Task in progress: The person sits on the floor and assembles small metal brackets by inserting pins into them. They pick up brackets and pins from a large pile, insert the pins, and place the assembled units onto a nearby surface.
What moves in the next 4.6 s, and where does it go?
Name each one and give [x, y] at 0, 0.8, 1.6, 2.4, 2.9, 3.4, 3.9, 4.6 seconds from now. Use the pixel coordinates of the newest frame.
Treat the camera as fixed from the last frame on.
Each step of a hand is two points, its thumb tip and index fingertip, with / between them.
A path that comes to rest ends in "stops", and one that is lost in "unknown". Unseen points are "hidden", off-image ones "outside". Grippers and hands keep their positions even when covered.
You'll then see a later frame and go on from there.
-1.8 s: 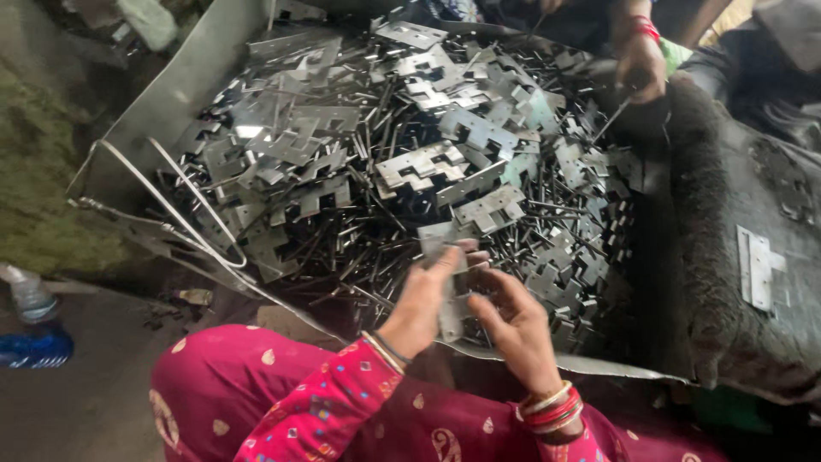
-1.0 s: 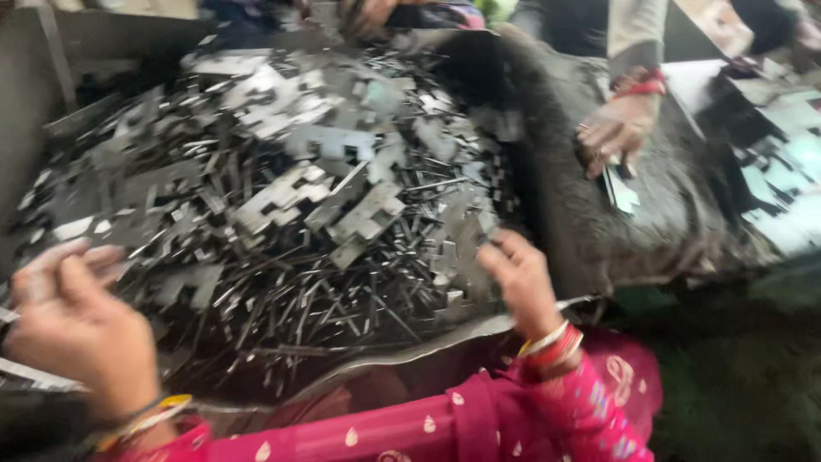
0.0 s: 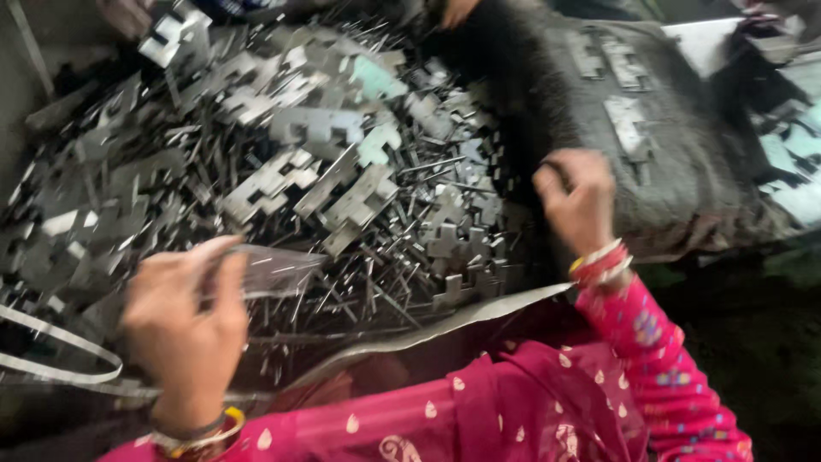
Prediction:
notched metal hinge leaf: [267, 271] [167, 250] [172, 287] [339, 295] [385, 294] [441, 254] [621, 121] [625, 118]
notched metal hinge leaf: hidden hidden [449, 256] [370, 281] [398, 285] [456, 249] [635, 118] [642, 124]
notched metal hinge leaf: hidden hidden hidden hidden hidden [43, 240] [91, 320] [278, 251]
left hand: [224, 265]/[220, 257] [207, 255]/[218, 245] [171, 252]/[197, 243] [326, 270]/[355, 263] [191, 229]/[169, 213] [84, 234]/[86, 238] outside/[69, 268] [307, 266]/[315, 283]
right hand: [543, 178]/[552, 166] [469, 225]/[480, 213] [444, 280]/[456, 246] [386, 286]/[387, 260] [411, 298]/[400, 285] [477, 269]/[466, 257] [645, 122]/[653, 121] [459, 265]/[451, 231]

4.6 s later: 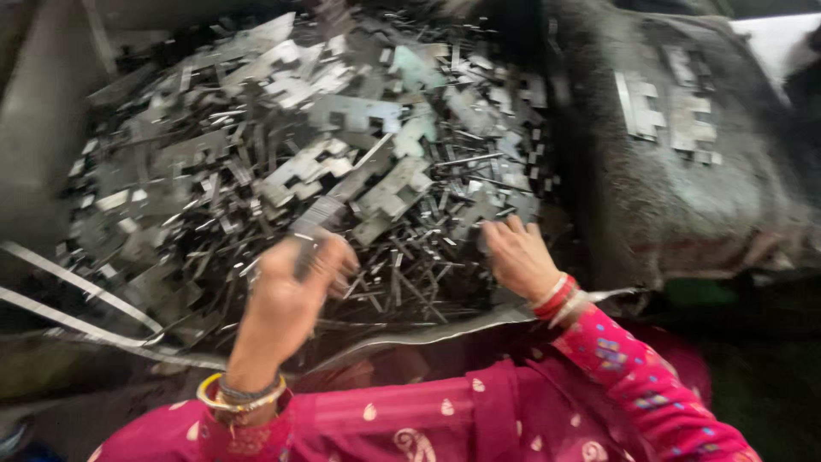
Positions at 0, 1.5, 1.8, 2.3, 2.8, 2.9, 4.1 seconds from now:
notched metal hinge leaf: [314, 231] [350, 260] [403, 268] [426, 277] [769, 116] [737, 142] [750, 139]
notched metal hinge leaf: [488, 231] [366, 261] [415, 259] [442, 270] [792, 115] [761, 139] [769, 150]
notched metal hinge leaf: hidden hidden hidden [270, 192] [200, 213] [217, 225] [397, 262]
left hand: [341, 249]/[347, 266] [330, 225]/[372, 223] [383, 222]/[397, 219] [273, 199]/[268, 201] [132, 208]/[164, 223] [137, 215]/[167, 226] [395, 272]/[385, 271]
right hand: [490, 263]/[485, 227] [386, 303]/[389, 264] [427, 283]/[422, 258] [452, 289]/[445, 265] [770, 135]/[792, 126] [759, 147]/[796, 138] [514, 244]/[518, 222]

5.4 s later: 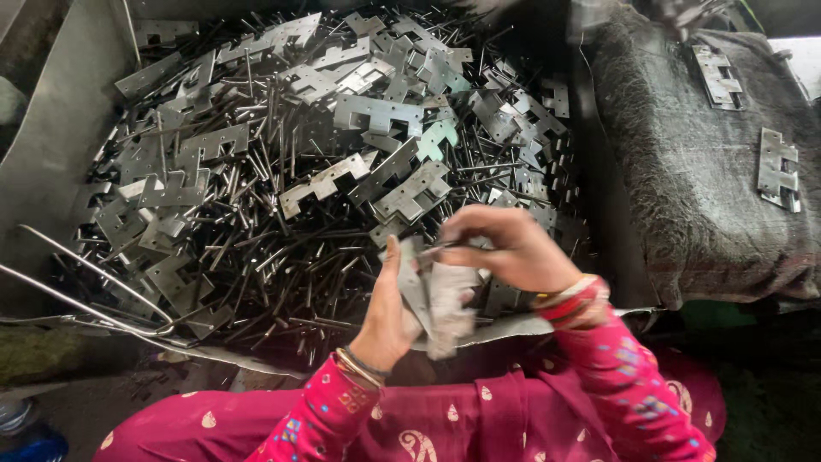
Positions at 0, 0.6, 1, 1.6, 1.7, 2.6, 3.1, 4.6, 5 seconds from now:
notched metal hinge leaf: [414, 285] [393, 268] [441, 262] [726, 148] [740, 157] [742, 175] hidden hidden hidden
notched metal hinge leaf: [449, 298] [415, 277] [455, 255] [750, 149] [765, 156] [757, 176] hidden hidden hidden
notched metal hinge leaf: hidden hidden hidden [188, 189] [187, 188] [139, 158] [316, 245] [344, 264] [415, 276]
notched metal hinge leaf: hidden hidden hidden hidden hidden hidden [525, 241] [361, 267] [432, 268]
left hand: [396, 241]/[439, 253] [379, 222]/[415, 231] [247, 179]/[219, 170] [213, 201]/[189, 183] [202, 201]/[186, 187] [161, 209]/[148, 189] [319, 247]/[329, 215] [315, 228]/[362, 223] [371, 217]/[367, 205]
right hand: [456, 257]/[451, 227] [432, 306]/[427, 271] [479, 281]/[468, 259] [733, 174]/[746, 157] [750, 167]/[771, 153] [497, 256]/[528, 246] [544, 239]/[561, 228] [370, 308]/[376, 270] [439, 287]/[430, 264]

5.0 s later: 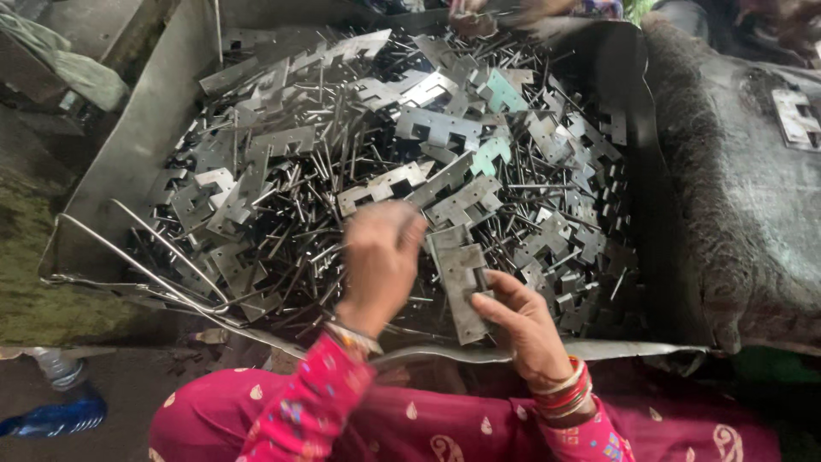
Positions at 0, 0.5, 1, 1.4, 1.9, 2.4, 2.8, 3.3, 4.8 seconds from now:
notched metal hinge leaf: [458, 285] [642, 235] outside [803, 197] [803, 197] [803, 197] hidden hidden hidden
notched metal hinge leaf: [476, 280] [663, 238] outside outside outside outside hidden hidden hidden
notched metal hinge leaf: hidden [319, 155] [264, 216] [418, 231] [411, 244] [411, 248] [301, 232] [409, 271] [677, 231]
notched metal hinge leaf: hidden hidden hidden hidden [565, 262] [528, 274] [527, 269] [430, 270] [706, 230]
left hand: [419, 225]/[416, 212] [304, 185]/[303, 170] [236, 185]/[250, 176] [406, 242]/[407, 251] [394, 262]/[389, 253] [391, 269]/[383, 249] [311, 208]/[326, 205] [394, 233]/[430, 231] [220, 186]/[239, 184]
right hand: [478, 299]/[470, 276] [639, 279]/[647, 262] [810, 206]/outside [543, 240]/[559, 215] [554, 271]/[575, 253] [523, 297]/[534, 260] [527, 285]/[539, 276] [443, 257]/[448, 249] [689, 258]/[687, 245]

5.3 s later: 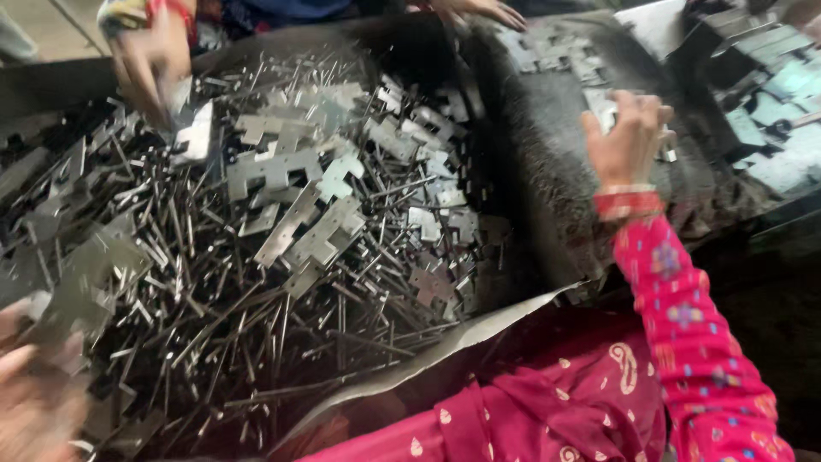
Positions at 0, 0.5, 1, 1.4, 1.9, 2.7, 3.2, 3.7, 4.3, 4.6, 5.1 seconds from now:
notched metal hinge leaf: [600, 109] [563, 131] [563, 131] [563, 131] [563, 131] [563, 131] [563, 131] [563, 131] [563, 131] hidden hidden
notched metal hinge leaf: [616, 109] [586, 126] [586, 126] [586, 126] [586, 126] [586, 126] [586, 126] [586, 126] hidden hidden hidden
notched metal hinge leaf: [83, 289] [185, 323] [314, 287] [166, 289] [302, 318] [367, 317] [398, 282] [599, 119] [582, 121] stops
notched metal hinge leaf: hidden hidden [462, 232] [421, 260] [316, 314] [382, 305] [415, 275] [614, 117] [598, 123] stops
notched metal hinge leaf: hidden hidden hidden hidden hidden outside outside [220, 288] [86, 373] [227, 345] [268, 332]
notched metal hinge leaf: hidden hidden hidden hidden hidden hidden hidden hidden hidden [429, 275] [443, 246]
left hand: [98, 330]/[94, 284] [185, 316]/[211, 290] [304, 300]/[303, 279] [235, 281]/[233, 278] [269, 293]/[315, 276] [62, 309]/[60, 311] [0, 311]/[8, 326] [230, 322]/[199, 295] [79, 314]/[115, 303] [216, 284]/[253, 272] [288, 304]/[315, 312]
right hand: [585, 127]/[606, 109] [451, 235]/[464, 213] [472, 222]/[479, 213] [449, 256]/[436, 257] [337, 360]/[323, 320] [388, 320]/[383, 302] [422, 289]/[419, 270] [582, 136]/[609, 122] [443, 275]/[435, 243] [446, 279]/[449, 249] [459, 256]/[466, 237]

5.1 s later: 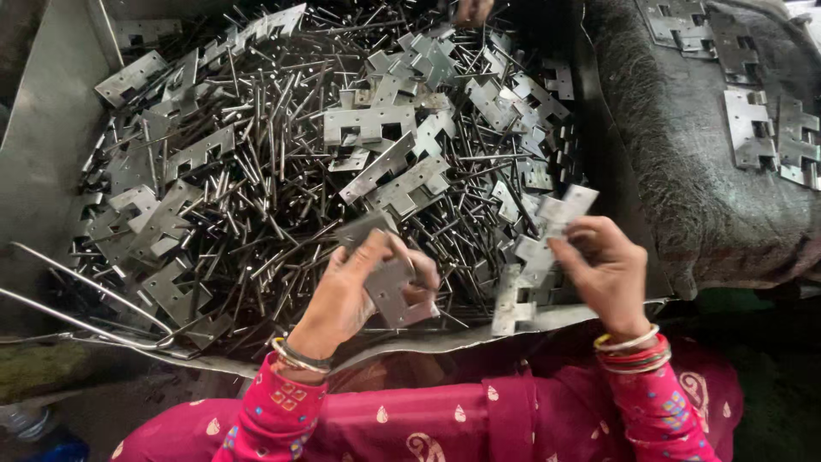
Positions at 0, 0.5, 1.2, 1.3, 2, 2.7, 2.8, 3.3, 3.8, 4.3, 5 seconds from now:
notched metal hinge leaf: [387, 269] [393, 287] [374, 286] [369, 286] [387, 303] [624, 177] [720, 115] [749, 137] stops
notched metal hinge leaf: [554, 228] [514, 250] [397, 233] [390, 233] [402, 288] [644, 172] [744, 114] [767, 141] stops
notched metal hinge leaf: hidden hidden hidden hidden hidden [152, 208] [162, 208] [133, 214] [88, 238] [475, 318] [378, 266]
notched metal hinge leaf: hidden hidden hidden hidden hidden hidden hidden hidden [495, 287] [526, 259] [499, 251]
left hand: [385, 246]/[407, 262] [389, 307]/[382, 300] [399, 263]/[402, 251] [397, 261]/[399, 246] [377, 234]/[398, 225] [181, 234]/[162, 240] [180, 234]/[161, 239] [152, 229]/[132, 223] [73, 233]/[77, 212] [454, 312]/[455, 312] [394, 243]/[405, 235]
right hand: [554, 243]/[568, 225] [525, 258]/[532, 241] [432, 253]/[435, 228] [422, 252]/[425, 228] [442, 295]/[435, 270] [642, 198]/[647, 189] [715, 149]/[727, 145] [631, 201]/[650, 187] [505, 297]/[502, 272] [515, 261]/[528, 251] [496, 243]/[500, 228]

